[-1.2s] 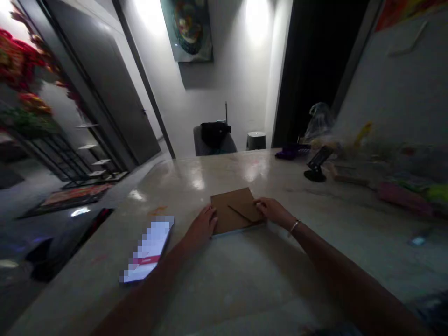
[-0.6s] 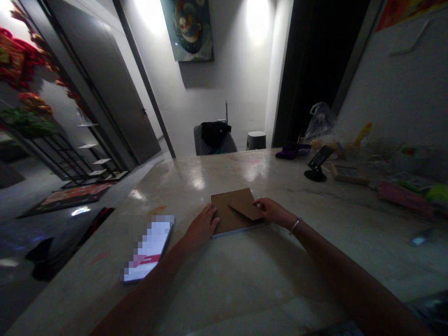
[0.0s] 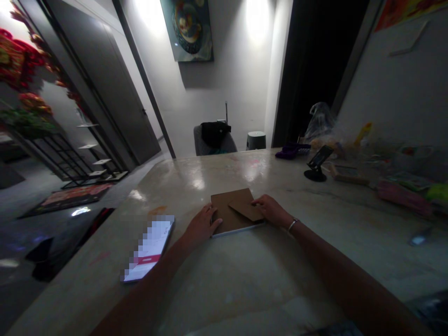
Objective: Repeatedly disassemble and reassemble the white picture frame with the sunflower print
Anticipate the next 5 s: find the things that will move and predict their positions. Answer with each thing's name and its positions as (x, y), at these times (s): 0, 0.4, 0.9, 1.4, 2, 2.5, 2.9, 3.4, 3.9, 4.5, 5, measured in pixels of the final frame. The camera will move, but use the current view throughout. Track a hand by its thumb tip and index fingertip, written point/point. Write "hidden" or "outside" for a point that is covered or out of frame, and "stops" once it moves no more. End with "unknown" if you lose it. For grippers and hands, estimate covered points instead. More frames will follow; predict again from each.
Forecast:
white picture frame: (237, 230) (238, 231) (242, 233) (242, 233) (235, 238) (234, 239) (235, 238) (235, 238) (244, 195) (237, 210) (237, 217)
sunflower print: hidden hidden hidden hidden hidden hidden hidden hidden (242, 195) (237, 210) (237, 217)
left hand: (220, 219)/(217, 210) (220, 220)/(220, 212) (220, 217)/(224, 207) (219, 217)/(226, 207) (209, 211)/(211, 190) (209, 213)/(209, 193) (210, 212)/(212, 194) (212, 208)/(210, 213) (218, 209)/(218, 205) (216, 215)/(216, 204) (216, 216)/(217, 205)
right hand: (258, 208)/(251, 204) (257, 209)/(250, 199) (259, 213)/(252, 198) (259, 214)/(252, 198) (259, 200)/(257, 180) (259, 205)/(252, 186) (253, 206)/(247, 194) (247, 223)/(241, 208) (250, 203)/(245, 197) (242, 221)/(240, 223) (260, 210)/(264, 218)

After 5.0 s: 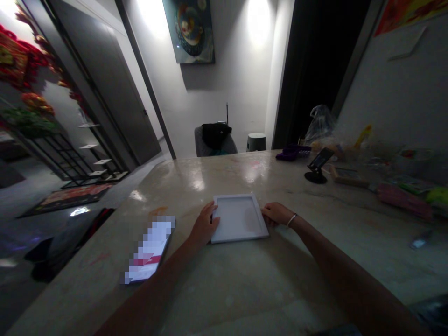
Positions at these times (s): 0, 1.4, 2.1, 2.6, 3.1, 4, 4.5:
white picture frame: (238, 218) (239, 220) (240, 220) (243, 208) (231, 206) (238, 245) (240, 259)
brown backing board with stand: hidden hidden hidden hidden (236, 208) (237, 223) (239, 233)
sunflower print: (238, 218) (239, 220) (240, 220) (243, 208) hidden hidden hidden
left hand: (217, 218)/(218, 207) (212, 204)/(218, 222) (218, 213)/(219, 211) (228, 220)/(227, 213) (205, 200)/(224, 203) (220, 212)/(225, 212) (215, 209)/(215, 209)
right hand: (261, 212)/(265, 220) (260, 196)/(261, 215) (256, 206)/(258, 208) (264, 189)/(258, 187) (253, 202)/(241, 199) (246, 229)/(240, 208) (245, 239)/(237, 217)

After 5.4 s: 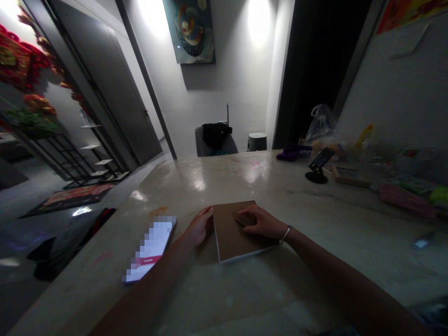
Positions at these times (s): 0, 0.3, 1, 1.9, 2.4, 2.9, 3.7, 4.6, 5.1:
white picture frame: (244, 255) (246, 241) (247, 242) (246, 242) (246, 246) (250, 247) (248, 246) (243, 235) (236, 231)
brown backing board with stand: (241, 230) (244, 220) (244, 220) (243, 221) (243, 223) (245, 224) (244, 223) (254, 196) (275, 192)
sunflower print: hidden hidden hidden hidden hidden hidden hidden (240, 220) (232, 215)
left hand: (216, 210)/(218, 208) (224, 216)/(227, 212) (224, 216)/(229, 211) (225, 217)/(221, 202) (223, 223)/(220, 208) (229, 244)/(224, 209) (223, 240)/(228, 208) (226, 230)/(216, 200) (214, 219)/(215, 211)
right hand: (245, 232)/(239, 215) (248, 220)/(243, 210) (248, 221)/(244, 209) (247, 221)/(243, 210) (248, 223)/(243, 212) (249, 222)/(244, 212) (248, 221)/(243, 211) (257, 199)/(255, 195) (280, 196)/(278, 191)

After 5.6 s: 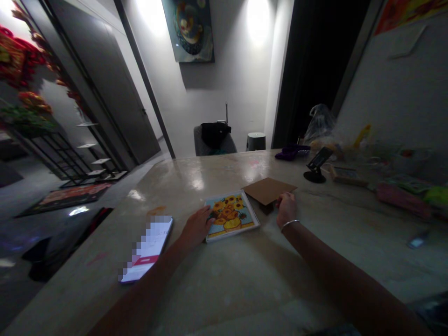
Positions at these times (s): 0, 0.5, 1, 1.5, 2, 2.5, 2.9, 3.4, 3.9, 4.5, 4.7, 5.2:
sunflower print: (230, 215) (230, 215) (228, 215) (227, 211) (232, 210) (231, 201) (228, 207) (230, 213) stops
left hand: (213, 218)/(212, 210) (214, 218)/(214, 210) (217, 221)/(214, 211) (219, 222)/(216, 210) (213, 212)/(213, 202) (220, 212)/(216, 201) (211, 210)/(209, 197) (212, 216)/(207, 199) (208, 217)/(212, 210) (204, 221)/(214, 213) (204, 221)/(213, 214) (207, 219)/(217, 212)
right hand: (280, 197)/(281, 195) (252, 210)/(248, 209) (244, 221)/(243, 211) (235, 233)/(235, 211) (249, 212)/(245, 200) (236, 224)/(233, 216) (249, 204)/(248, 200) (251, 212)/(249, 203) (251, 213)/(249, 208) (248, 217)/(244, 210) (248, 218)/(242, 210) (249, 214)/(244, 206)

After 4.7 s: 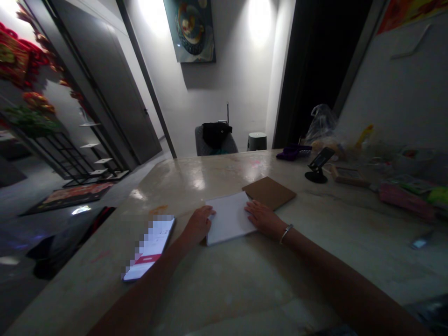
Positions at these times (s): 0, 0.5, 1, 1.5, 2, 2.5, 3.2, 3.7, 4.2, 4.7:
brown backing board with stand: (270, 192) (270, 192) (268, 193) (268, 187) (234, 202) (237, 203) (235, 212) (234, 213) (232, 215) (232, 216)
left hand: (205, 221)/(215, 214) (209, 218)/(218, 212) (216, 218)/(218, 212) (217, 218)/(218, 212) (215, 218)/(215, 206) (214, 216)/(213, 205) (211, 215)/(213, 211) (213, 216)/(212, 210) (215, 217)/(213, 210) (219, 231)/(215, 210)
right hand: (249, 217)/(244, 210) (250, 214)/(245, 206) (284, 193)/(291, 188) (284, 183)/(285, 181) (252, 203)/(250, 196) (257, 205)/(255, 194) (257, 210)/(256, 202) (254, 211)/(251, 202) (255, 218)/(248, 210) (253, 226)/(247, 210)

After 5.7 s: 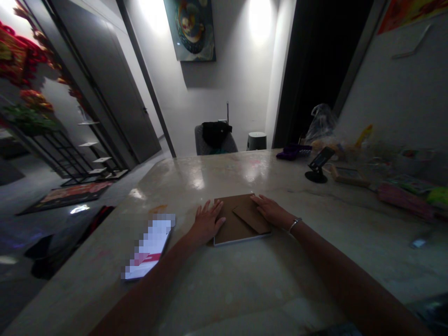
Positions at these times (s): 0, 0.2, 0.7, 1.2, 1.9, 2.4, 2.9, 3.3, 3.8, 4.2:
white picture frame: (241, 238) (241, 238) (241, 238) (241, 239) (239, 235) (239, 236) (236, 236) (232, 195) (231, 201) (246, 212)
brown backing board with stand: (239, 218) (240, 219) (240, 219) (240, 219) (237, 217) (238, 216) (235, 216) (236, 195) (235, 204) hidden
left hand: (224, 218)/(223, 203) (225, 218)/(222, 203) (225, 219)/(219, 200) (225, 242)/(218, 209) (212, 210)/(204, 189) (216, 215)/(216, 194) (212, 209)/(212, 215) (213, 207)/(212, 203) unknown
right hand: (258, 209)/(250, 198) (258, 208)/(251, 198) (259, 206)/(253, 195) (263, 225)/(254, 202) (259, 202)/(257, 181) (257, 206)/(252, 187) (245, 227)/(240, 205) (249, 205)/(246, 193) (252, 200)/(242, 201) (252, 203)/(238, 205)

